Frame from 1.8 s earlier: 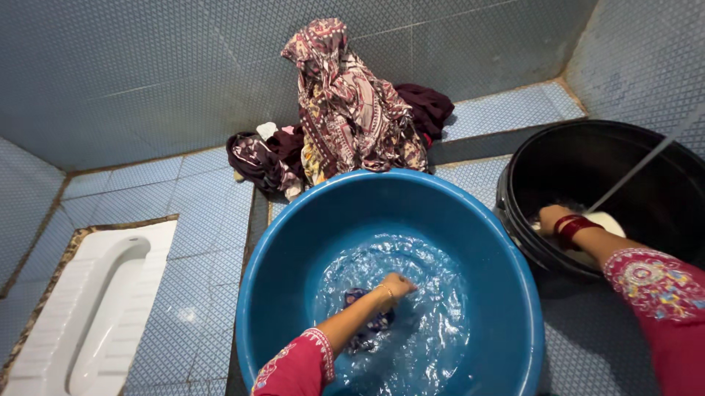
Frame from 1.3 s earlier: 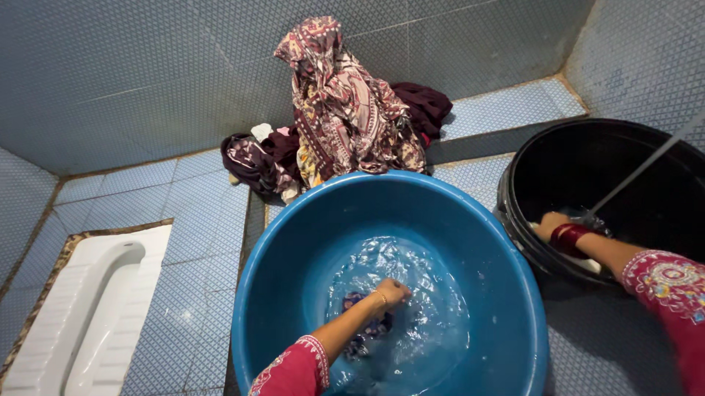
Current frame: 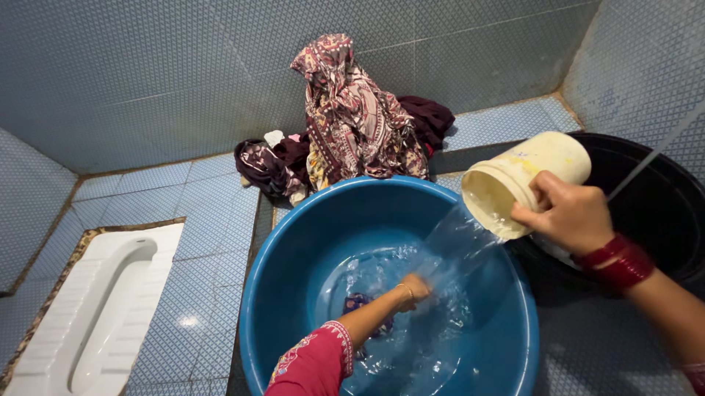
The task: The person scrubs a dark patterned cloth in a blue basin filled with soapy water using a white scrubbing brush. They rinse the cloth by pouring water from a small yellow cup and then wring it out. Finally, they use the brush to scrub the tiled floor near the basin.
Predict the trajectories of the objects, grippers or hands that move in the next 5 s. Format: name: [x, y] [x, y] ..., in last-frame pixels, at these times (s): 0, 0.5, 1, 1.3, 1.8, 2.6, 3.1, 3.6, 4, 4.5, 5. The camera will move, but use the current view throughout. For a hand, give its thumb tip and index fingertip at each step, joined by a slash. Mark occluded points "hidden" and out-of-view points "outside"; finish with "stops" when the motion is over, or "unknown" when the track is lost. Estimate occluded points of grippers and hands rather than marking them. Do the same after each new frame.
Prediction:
blue plastic basin: [389, 303] [389, 303] [389, 303] [389, 303] [397, 307] [408, 336] stops
dark blue floral cloth: [366, 314] [366, 314] [357, 324] [356, 339] [356, 339] [355, 341] [373, 304] [372, 317] [380, 347] [401, 318] [394, 338]
pale yellow plastic cup: [525, 183] [562, 142] [533, 217] stops
left hand: [433, 292]/[429, 289] [426, 293]/[418, 289] [394, 320]/[386, 316] outside/[398, 381] outside [341, 327]/[333, 314] [374, 334]/[365, 305] [387, 351]/[378, 326] [402, 351]/[387, 340] [347, 295]/[347, 295] [388, 364]/[380, 345]
right hand: [513, 205]/[535, 192] [520, 199]/[543, 187] [449, 281]/[449, 262] outside outside [364, 348]/[366, 319] [395, 312]/[395, 280] [401, 328]/[387, 310] [398, 330]/[401, 329] [423, 286]/[431, 274] [413, 345]/[411, 316]

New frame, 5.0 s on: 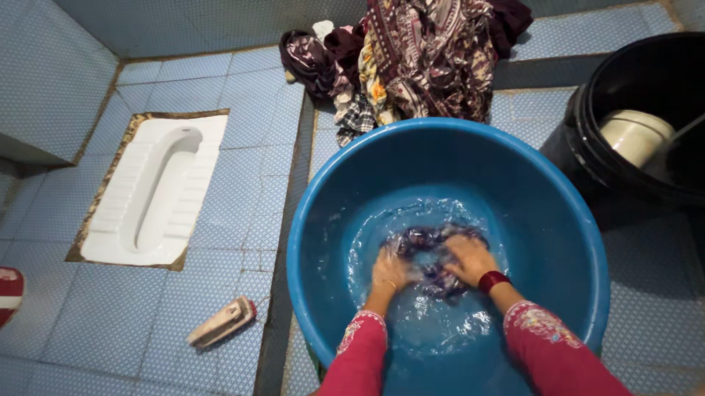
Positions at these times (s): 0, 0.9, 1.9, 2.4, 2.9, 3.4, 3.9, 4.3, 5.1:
dark blue floral cloth: [432, 259] [425, 268] [435, 247] [428, 269] [420, 261] [421, 246] [418, 243] [416, 234] [426, 252]
left hand: [419, 279]/[413, 261] [401, 246]/[397, 247] [416, 289]/[410, 258] [410, 300]/[405, 292] [402, 235]/[401, 240] [369, 208]/[371, 202] [405, 278]/[403, 247] [404, 266]/[408, 255] [378, 225]/[379, 213]
right hand: [447, 265]/[449, 238] [432, 257]/[441, 248] [431, 274]/[439, 246] [425, 287]/[431, 287] [445, 248]/[436, 237] [457, 217]/[464, 202] [435, 278]/[435, 251] [436, 273]/[428, 251] [466, 212]/[464, 199]

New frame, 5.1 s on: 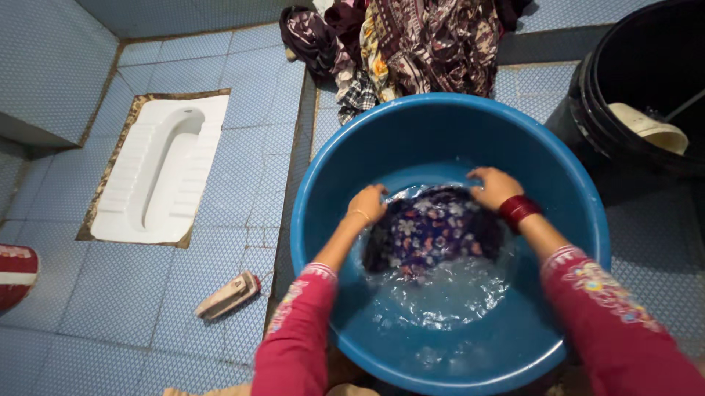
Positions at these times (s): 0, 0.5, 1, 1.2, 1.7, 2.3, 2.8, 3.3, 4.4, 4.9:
dark blue floral cloth: [432, 229] [421, 216] [422, 234] [430, 254] [433, 209] [418, 215] [401, 240] [411, 229] [422, 215] [432, 222]
left hand: [384, 204]/[385, 192] [421, 268]/[423, 227] [414, 264]/[413, 255] [393, 246]/[393, 247] [424, 222]/[424, 200] [428, 249]/[418, 227] [456, 216]/[447, 216] [466, 215]/[463, 218] [367, 173]/[360, 177] [416, 250]/[405, 218]
right hand: [473, 189]/[470, 177] [451, 245]/[439, 221] [437, 245]/[452, 251] [457, 233]/[458, 241] [442, 215]/[451, 197] [442, 225]/[439, 219] [473, 211]/[449, 214] [445, 205]/[442, 214] [466, 173]/[477, 181] [446, 242]/[449, 212]

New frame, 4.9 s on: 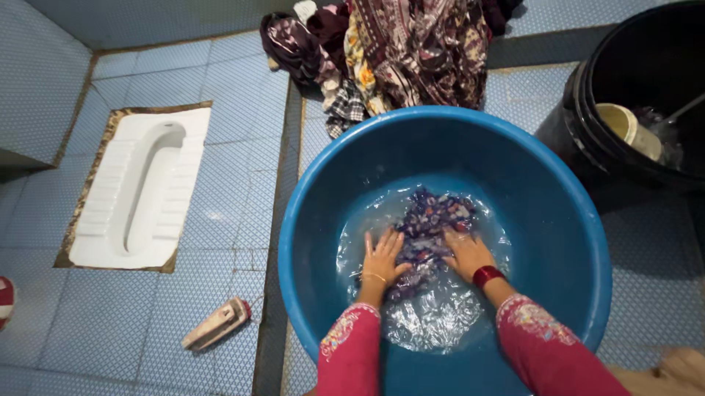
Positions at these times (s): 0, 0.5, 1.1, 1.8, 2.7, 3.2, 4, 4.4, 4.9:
dark blue floral cloth: [427, 236] [423, 235] [428, 248] [428, 248] [437, 259] [443, 269] [430, 259] [414, 245] [415, 241]
left hand: [411, 266]/[400, 232] [409, 286]/[407, 255] [400, 236]/[401, 235] [404, 246]/[395, 218] [405, 245]/[402, 228] [425, 205]/[418, 215] [424, 226]/[413, 209] [405, 222]/[363, 222] [422, 264]/[408, 235]
right hand: [442, 257]/[445, 225] [434, 291]/[443, 285] [446, 230]/[450, 232] [436, 249]/[437, 230] [425, 231]/[445, 212] [434, 216]/[421, 222] [444, 203]/[449, 209] [451, 202]/[455, 199] [445, 204]/[447, 203]

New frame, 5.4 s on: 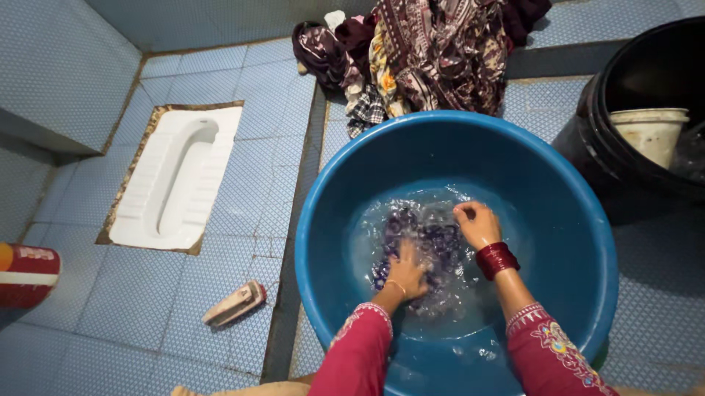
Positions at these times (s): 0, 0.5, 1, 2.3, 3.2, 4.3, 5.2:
dark blue floral cloth: [421, 249] [430, 242] [444, 219] [426, 230] [432, 211] [430, 232] [384, 201]
left hand: [423, 286]/[428, 258] [416, 242]/[419, 228] [446, 198]/[450, 188] [433, 215]/[433, 203] [445, 213]/[435, 204] [445, 235]/[437, 228] [380, 166]/[370, 164]
right hand: [456, 210]/[459, 209] [436, 254]/[437, 212] [434, 236]/[431, 220] [428, 230]/[412, 243] [415, 232]/[434, 219] [411, 248]/[411, 241] [423, 229]/[436, 206]

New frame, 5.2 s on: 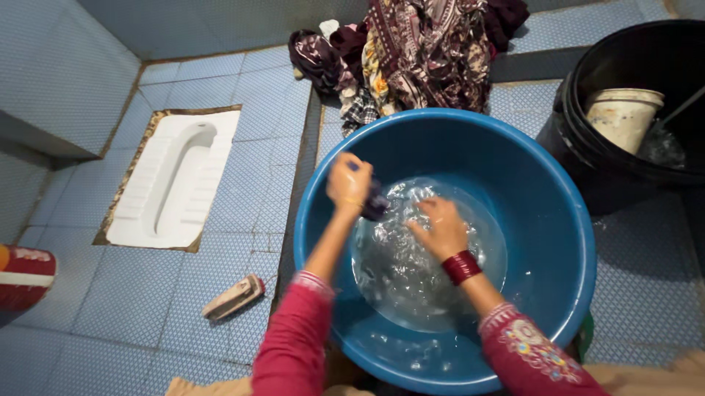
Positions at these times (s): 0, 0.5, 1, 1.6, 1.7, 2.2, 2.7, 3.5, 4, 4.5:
blue plastic basin: [444, 251] [439, 264] [432, 268] [416, 258] [410, 260] [397, 270] [407, 262] [430, 280] [441, 260] [439, 272]
dark blue floral cloth: [370, 198] [281, 259] [268, 242] [276, 192] [279, 188] [331, 187] [377, 205] [545, 195] [691, 188] [662, 208]
left hand: [364, 165]/[355, 163] [298, 234]/[298, 240] [277, 194]/[282, 206] [258, 133]/[283, 136] [255, 126]/[282, 128] [312, 118]/[347, 119] [360, 122]/[389, 121] [577, 79]/[579, 92] outside outside
right hand: [409, 223]/[420, 200] [559, 242]/[576, 250] [549, 256]/[566, 241] [500, 261]/[512, 246] [490, 262]/[506, 247] [456, 286]/[471, 276] [449, 298]/[472, 274] [452, 298]/[457, 284] [453, 321]/[459, 302] [450, 319]/[464, 293]

